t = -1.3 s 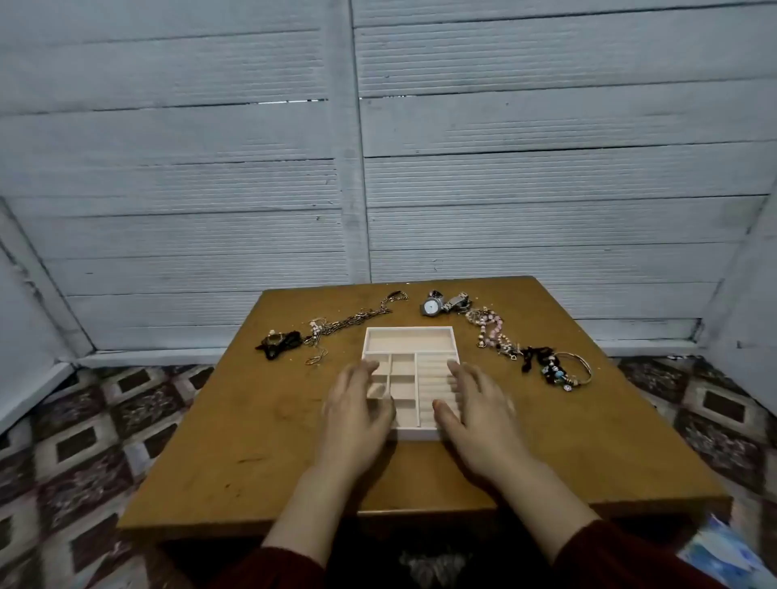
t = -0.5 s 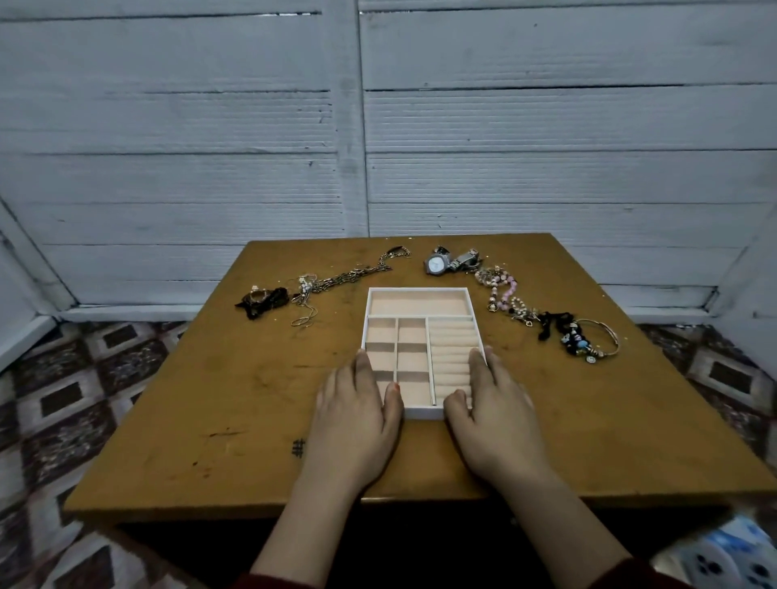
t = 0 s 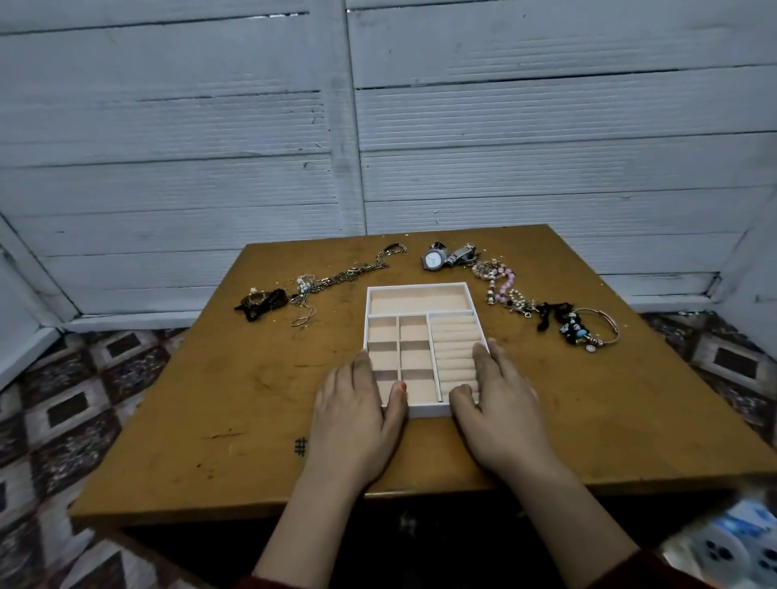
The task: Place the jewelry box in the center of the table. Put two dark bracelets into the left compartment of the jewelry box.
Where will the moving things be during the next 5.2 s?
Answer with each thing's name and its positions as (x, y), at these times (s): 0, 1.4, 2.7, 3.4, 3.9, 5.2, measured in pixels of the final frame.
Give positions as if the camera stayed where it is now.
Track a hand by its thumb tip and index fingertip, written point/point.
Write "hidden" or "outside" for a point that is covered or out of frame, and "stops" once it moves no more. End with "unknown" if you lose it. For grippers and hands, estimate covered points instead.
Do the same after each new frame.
black braided bracelet: (268, 304) (264, 294) (271, 258) (292, 269) (292, 265) hidden
brown beaded bracelet: (251, 301) (251, 301) (266, 297) (272, 296) (259, 280) (260, 266)
left hand: (401, 378)/(365, 344) (235, 297)/(238, 280) (245, 299)/(254, 289) (256, 297)/(259, 296) (250, 265)/(253, 263) (255, 249)/(256, 245)
right hand: (458, 377)/(476, 337) (281, 279)/(270, 276) (282, 233)/(284, 230) (299, 245)/(299, 245) (301, 242)/(301, 242) (273, 304)/(290, 296)

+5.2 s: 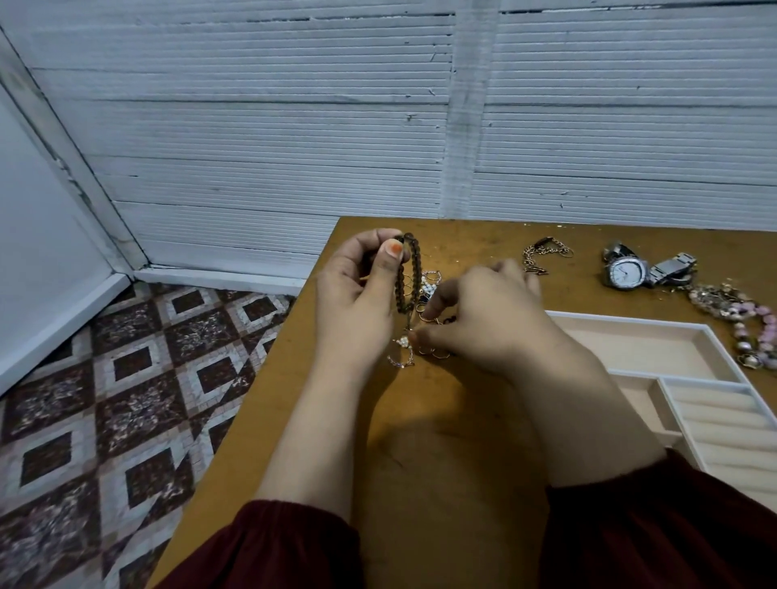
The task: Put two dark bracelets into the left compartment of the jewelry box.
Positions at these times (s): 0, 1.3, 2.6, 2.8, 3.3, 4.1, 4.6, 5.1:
black braided bracelet: hidden (463, 338) (463, 338) (462, 338) (461, 337) (460, 336) (464, 331) (474, 287)
brown beaded bracelet: (408, 273) (382, 272) (354, 282) (371, 293) (378, 284) (393, 291) (396, 289) (411, 285)
thin silver chain with blue beads: (414, 325) (430, 317) (461, 315) (451, 354) (445, 366) stops
left hand: (396, 241)/(402, 236) (360, 244)/(367, 240) (334, 266)/(345, 261) (342, 262)/(357, 263) (364, 261)/(375, 263) (377, 264)/(389, 258) (378, 260)/(389, 256) (394, 254)/(408, 247)
right hand: (406, 326)/(427, 314) (422, 310)/(437, 303) (452, 290)/(441, 281) (448, 327)/(436, 321) (440, 340)/(436, 343) (459, 320)/(480, 309) (467, 287)/(475, 302) (480, 235)/(484, 257)

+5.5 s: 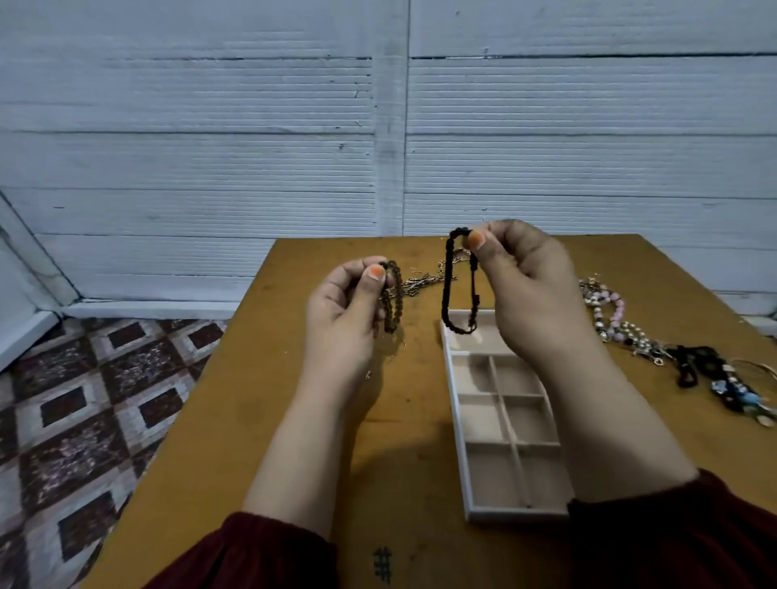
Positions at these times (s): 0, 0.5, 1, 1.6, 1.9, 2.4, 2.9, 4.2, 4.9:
black braided bracelet: (460, 282) (558, 308) (575, 321) (568, 325) (571, 326) (567, 327) (567, 328) (557, 351) (528, 374)
brown beaded bracelet: (391, 296) (475, 324) (487, 360) (488, 366) (497, 369) (492, 368) (492, 379) (479, 377) (479, 377)
left hand: (377, 267)/(388, 262) (456, 294)/(468, 287) (466, 330)/(482, 328) (470, 343)/(484, 344) (492, 362)/(488, 351) (481, 346)/(497, 315) (475, 367)/(483, 357) (446, 409)/(430, 361) (446, 409)/(429, 360)
right hand: (469, 228)/(464, 242) (566, 247)/(557, 259) (579, 266)/(576, 273) (579, 271)/(572, 279) (576, 273)/(567, 279) (574, 275)/(564, 283) (574, 277)/(563, 283) (567, 298)/(564, 304) (526, 338)/(529, 353)

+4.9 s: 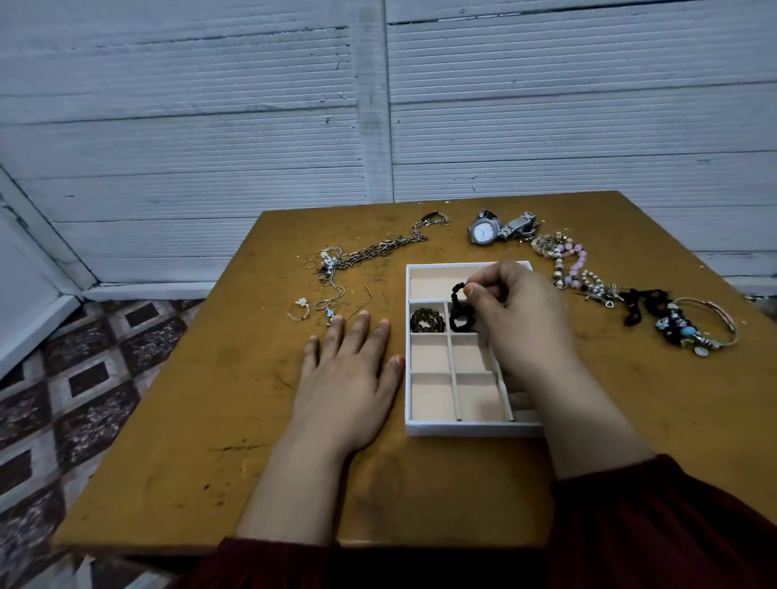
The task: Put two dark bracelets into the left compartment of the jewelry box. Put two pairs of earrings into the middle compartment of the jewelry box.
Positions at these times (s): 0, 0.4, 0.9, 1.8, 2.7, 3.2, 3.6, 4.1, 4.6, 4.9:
thin silver chain with blue beads: (330, 313) (330, 313) (330, 313) (330, 313) (330, 313) (330, 313) (327, 319) (330, 313) (342, 284) (355, 277)
left hand: (395, 348)/(385, 308) (396, 348)/(385, 307) (396, 348)/(385, 307) (397, 349)/(385, 307) (280, 282)/(298, 264) (284, 284)/(301, 270) (284, 283)/(302, 270) (288, 282)/(305, 270) (311, 268)/(319, 257) (323, 253)/(318, 257)
right hand: (465, 280)/(466, 292) (460, 304)/(469, 308) (484, 301)/(446, 298) (468, 285)/(451, 276) (341, 284)/(338, 283) (332, 300)/(337, 297) (329, 302)/(326, 301) (335, 295)/(335, 298) (344, 273)/(346, 283) (355, 263)/(352, 270)

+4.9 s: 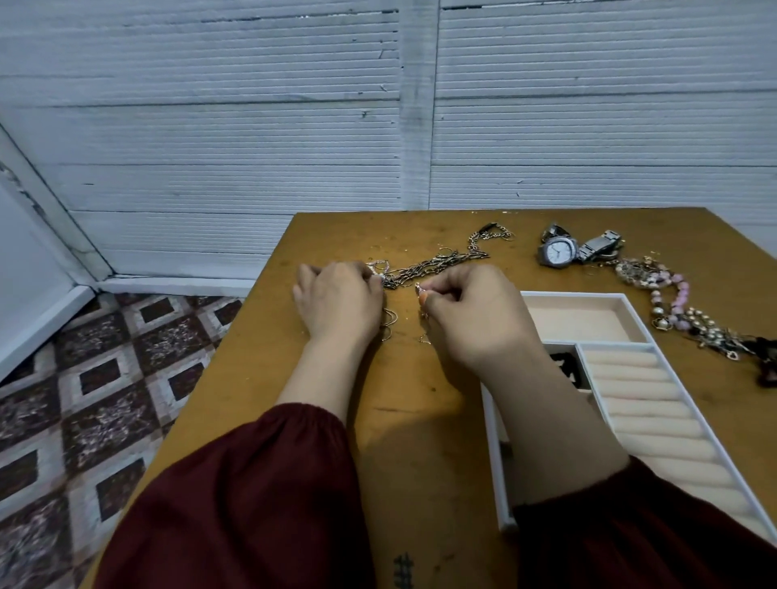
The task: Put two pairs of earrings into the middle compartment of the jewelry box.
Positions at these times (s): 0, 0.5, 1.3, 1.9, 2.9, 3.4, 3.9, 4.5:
thin silver chain with blue beads: (421, 306) (419, 311) (421, 304) (450, 267) (694, 334) (728, 337) (719, 341) (717, 342)
white pearl strand with dark clasp: hidden hidden (372, 261) (391, 284) (529, 323) (551, 372) (530, 392) (524, 404)
left hand: (374, 270)/(365, 273) (373, 278)/(362, 279) (362, 243)/(373, 243) (376, 231)/(384, 225) (529, 275)/(542, 266) (557, 318)/(565, 312) (538, 352)/(543, 352) (539, 378)/(536, 397)
right hand: (420, 288)/(417, 298) (418, 290)/(414, 299) (421, 280)/(417, 294) (452, 245)/(442, 250) (695, 295)/(681, 270) (733, 289)/(723, 265) (721, 297)/(719, 274) (722, 299)/(705, 276)

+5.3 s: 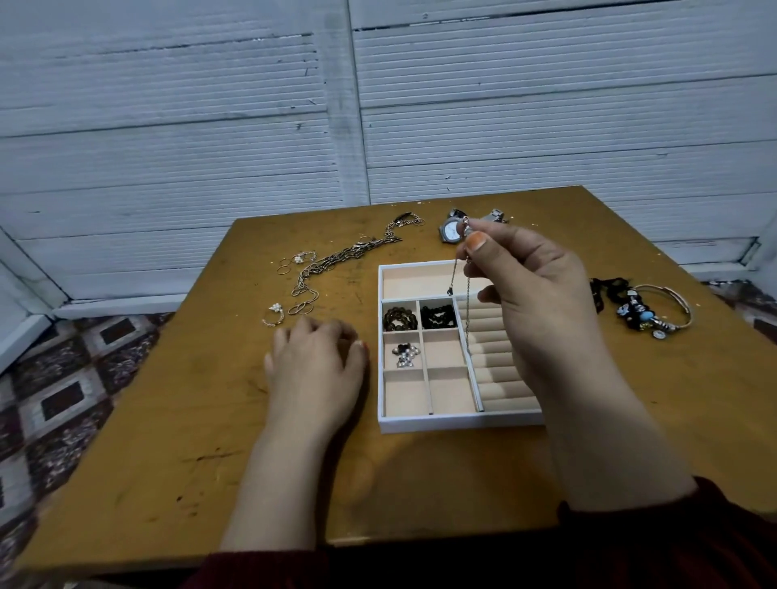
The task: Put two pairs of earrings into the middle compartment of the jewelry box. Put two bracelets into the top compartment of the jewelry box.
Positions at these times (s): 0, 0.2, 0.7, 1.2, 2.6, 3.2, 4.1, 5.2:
thin silver chain with blue beads: (465, 264) (453, 254) (438, 286) (446, 319) (436, 348) (435, 352) stops
left hand: (358, 335)/(353, 329) (365, 340)/(347, 309) (366, 342)/(344, 307) (366, 342)/(345, 307) (367, 341)/(345, 307) (367, 342)/(344, 309) (363, 337)/(350, 314) (585, 305)/(578, 303)
right hand: (467, 235)/(462, 222) (457, 224)/(449, 211) (441, 257)/(432, 244) (445, 293)/(435, 288) (449, 326)/(449, 332) (443, 328)/(446, 338) (466, 295)/(457, 286) (644, 298)/(641, 287)

